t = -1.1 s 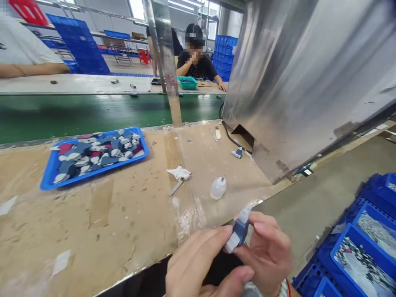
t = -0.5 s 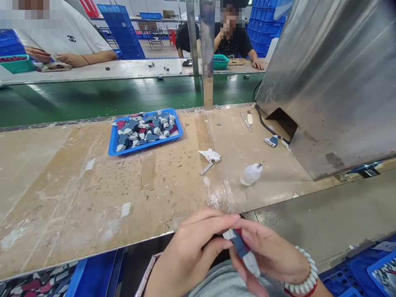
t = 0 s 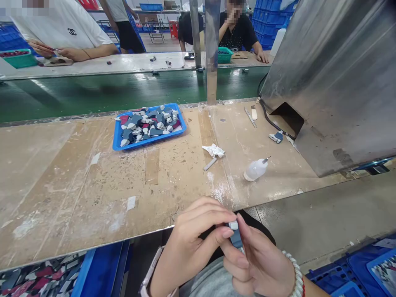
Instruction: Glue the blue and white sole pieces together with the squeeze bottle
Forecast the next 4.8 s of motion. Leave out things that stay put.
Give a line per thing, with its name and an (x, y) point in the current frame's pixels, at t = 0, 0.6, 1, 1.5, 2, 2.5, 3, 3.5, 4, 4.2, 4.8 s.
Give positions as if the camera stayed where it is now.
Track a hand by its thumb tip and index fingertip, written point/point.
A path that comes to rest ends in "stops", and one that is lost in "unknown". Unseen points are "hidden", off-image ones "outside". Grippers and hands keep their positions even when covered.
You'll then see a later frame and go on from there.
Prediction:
translucent squeeze glue bottle: (256, 170) (256, 170) (256, 170) (256, 170) (255, 172) (257, 173) (266, 175) (258, 200) (248, 204) (248, 209) (247, 208)
blue and white sole piece: (236, 236) (237, 232) (227, 221) (204, 202) (206, 198) (207, 204) (208, 204) stops
left hand: (232, 228)/(240, 222) (228, 224)/(238, 220) (228, 225)/(228, 216) (204, 203)/(211, 195) (202, 203)/(205, 204) (196, 214)/(207, 210) (198, 212)/(210, 213) (199, 214)/(210, 213) (202, 213)/(211, 214) (199, 216)/(211, 214) (200, 217)/(211, 214)
right hand: (238, 214)/(234, 257) (238, 211)/(242, 260) (230, 205)/(216, 222) (262, 187)/(283, 175) (244, 179)/(247, 171) (255, 186)/(252, 171) (268, 169)/(260, 173) (251, 209)/(248, 199) (241, 219)/(240, 201) (240, 227)/(239, 203) (239, 219)/(240, 203)

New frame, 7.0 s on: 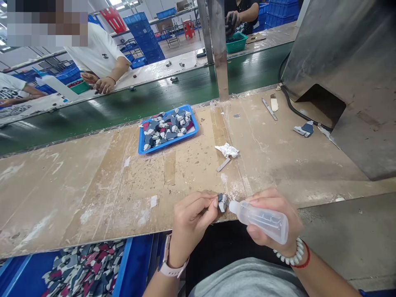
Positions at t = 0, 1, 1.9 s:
translucent squeeze glue bottle: (261, 220) (283, 181) (303, 174)
blue and white sole piece: (222, 202) (220, 204) (240, 234)
left hand: (216, 201)/(220, 211) (216, 205)/(221, 212) (239, 250)/(232, 223)
right hand: (245, 224)/(251, 209) (273, 188)/(287, 179) (321, 211)/(317, 192)

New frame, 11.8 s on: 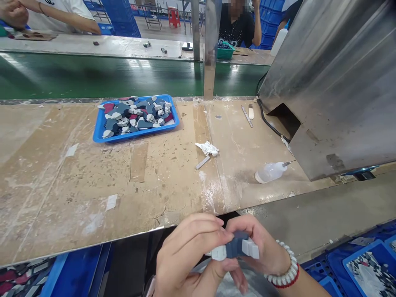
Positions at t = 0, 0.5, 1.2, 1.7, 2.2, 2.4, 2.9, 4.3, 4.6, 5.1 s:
translucent squeeze glue bottle: (270, 172) (270, 172) (278, 187) (268, 192) (253, 202) (251, 204) (251, 203) (259, 190) (255, 191) (248, 195)
blue and white sole piece: (235, 247) (202, 202) (206, 205) (207, 204) (208, 205) (207, 205) (208, 205) (210, 198) (209, 195) (208, 193)
left hand: (235, 259)/(231, 243) (199, 200)/(202, 200) (200, 214)/(208, 215) (200, 214)/(209, 213) (200, 215)/(209, 215) (201, 215)/(209, 215) (201, 215)/(209, 215) (208, 203)/(210, 206) (205, 201)/(206, 208) (203, 194)/(203, 206)
right hand: (248, 250)/(220, 259) (268, 189)/(286, 184) (283, 189)/(273, 175) (261, 188)/(259, 185) (240, 204)/(246, 195) (240, 206)/(246, 197) (241, 205)/(246, 197) (245, 190)/(250, 184) (237, 195)/(248, 190) (228, 201)/(240, 192)

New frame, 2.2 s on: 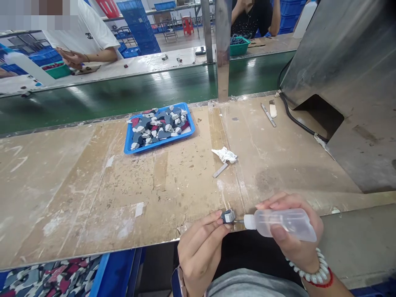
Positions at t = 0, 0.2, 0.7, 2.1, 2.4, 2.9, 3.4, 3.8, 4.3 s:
translucent squeeze glue bottle: (282, 224) (280, 226) (280, 225) (288, 207) (283, 209) (274, 213) (284, 230) (298, 185) (288, 180)
blue and white sole piece: (228, 217) (227, 217) (228, 217) (230, 210) (229, 207) (227, 205) (227, 205) (227, 207) (239, 237)
left hand: (220, 227)/(229, 230) (221, 227)/(230, 230) (221, 227)/(229, 229) (228, 217)/(230, 220) (224, 213)/(226, 222) (222, 206)/(223, 219) (221, 207)/(221, 219) (219, 220)/(227, 216) (228, 244)/(231, 239)
right hand: (266, 224)/(272, 212) (265, 225)/(273, 215) (266, 225)/(272, 215) (270, 205)/(277, 197) (261, 210)/(275, 205) (250, 218)/(265, 208) (257, 228)/(278, 213) (294, 186)/(301, 174) (305, 211)/(304, 200)

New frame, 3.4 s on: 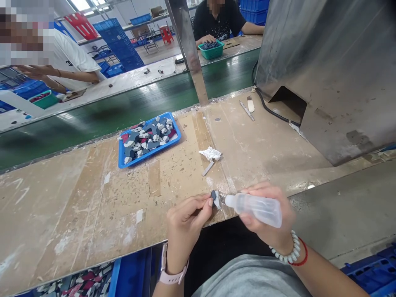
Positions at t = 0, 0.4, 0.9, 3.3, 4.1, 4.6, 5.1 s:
translucent squeeze glue bottle: (256, 209) (271, 170) (262, 167) stops
blue and white sole piece: (215, 199) (216, 200) (222, 222) (251, 293) (250, 294) (243, 277) (246, 285)
left hand: (210, 201)/(212, 212) (210, 213)/(216, 208) (214, 229)/(216, 224) outside/(260, 281) outside/(256, 279) outside/(249, 271) outside/(254, 279)
right hand: (237, 212)/(252, 196) (267, 171)/(276, 160) (276, 191)/(278, 181) outside/(243, 296) outside/(247, 285) (245, 283)/(233, 278) outside/(235, 286)

